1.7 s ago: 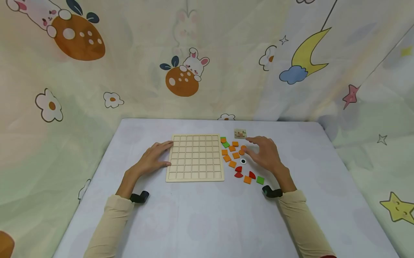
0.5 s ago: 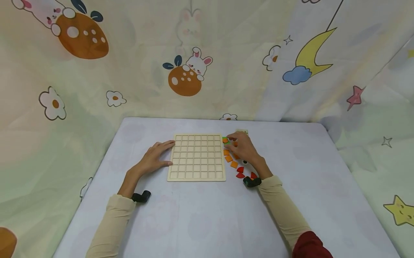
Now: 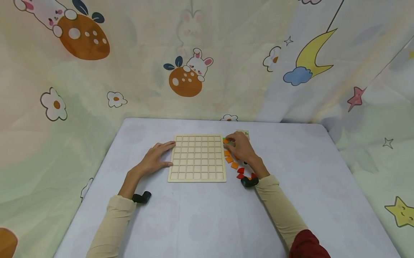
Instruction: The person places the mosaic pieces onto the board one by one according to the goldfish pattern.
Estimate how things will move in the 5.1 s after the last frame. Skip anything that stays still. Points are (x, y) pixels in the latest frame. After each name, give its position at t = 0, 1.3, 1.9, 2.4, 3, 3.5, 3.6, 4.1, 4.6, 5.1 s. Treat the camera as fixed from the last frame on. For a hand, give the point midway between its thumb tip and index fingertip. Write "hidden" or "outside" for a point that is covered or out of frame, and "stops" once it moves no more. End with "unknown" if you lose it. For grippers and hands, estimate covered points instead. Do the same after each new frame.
orange rounded mosaic piece: (226, 141) (225, 142) (218, 144) (206, 150) (195, 155) (185, 159) (184, 159) (177, 161) stops
right hand: (225, 143) (225, 143) (217, 144) (205, 151) (193, 157) (185, 160) (183, 161) (176, 163) stops

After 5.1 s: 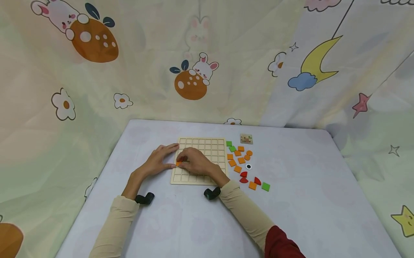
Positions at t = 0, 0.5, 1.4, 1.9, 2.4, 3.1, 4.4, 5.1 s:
right hand: (178, 165) (183, 160) (216, 150) (228, 149) (236, 151) (247, 149) (252, 153) (251, 153)

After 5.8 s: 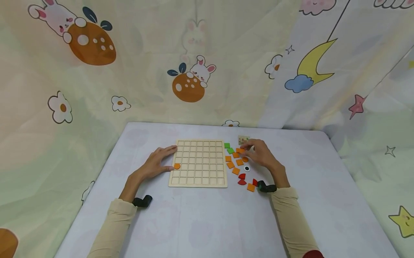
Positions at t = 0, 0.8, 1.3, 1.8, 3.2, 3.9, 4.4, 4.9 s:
orange rounded mosaic piece: (242, 151) (227, 151) (215, 152) (205, 153) (184, 153) (179, 153) stops
right hand: (242, 152) (228, 152) (215, 154) (205, 155) (184, 154) (179, 153) stops

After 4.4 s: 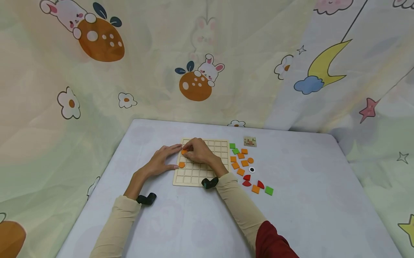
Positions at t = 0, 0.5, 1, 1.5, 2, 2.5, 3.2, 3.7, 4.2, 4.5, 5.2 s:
orange rounded mosaic piece: (250, 161) (250, 161) (250, 161) (250, 161) (250, 161) (250, 161) (252, 160) (252, 160) (252, 158) (249, 157) (241, 158)
right hand: (184, 152) (183, 152) (185, 152) (198, 149) (220, 151) (245, 154) (253, 161) (253, 161) (253, 159) (251, 158) (242, 159)

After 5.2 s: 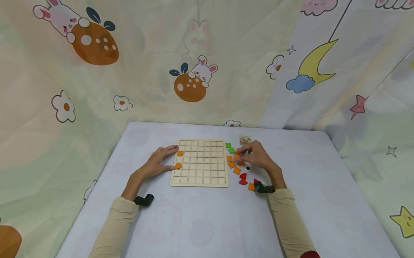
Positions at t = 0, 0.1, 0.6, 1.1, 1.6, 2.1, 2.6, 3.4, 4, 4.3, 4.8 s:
orange rounded mosaic piece: (237, 157) (235, 157) (225, 159) (213, 163) (202, 167) (191, 170) (186, 173) stops
right hand: (237, 158) (236, 158) (226, 160) (214, 164) (202, 168) (192, 172) (186, 174) (185, 173) (190, 170) (200, 165) (214, 161)

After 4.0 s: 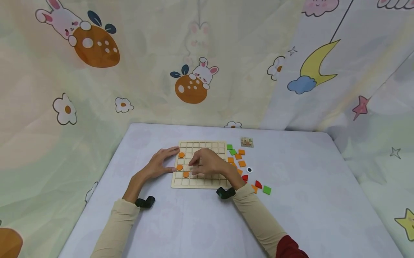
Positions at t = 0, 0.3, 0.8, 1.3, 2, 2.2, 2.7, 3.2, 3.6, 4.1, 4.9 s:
red quarter-circle mosaic piece: (245, 178) (245, 178) (245, 178) (245, 178) (245, 178) (245, 178) (245, 178) (245, 178) (245, 178) (245, 177) (239, 171)
right hand: (191, 171) (201, 166) (215, 163) (228, 161) (243, 165) (244, 165) (244, 165) (248, 167) (247, 178) (247, 180) (241, 173)

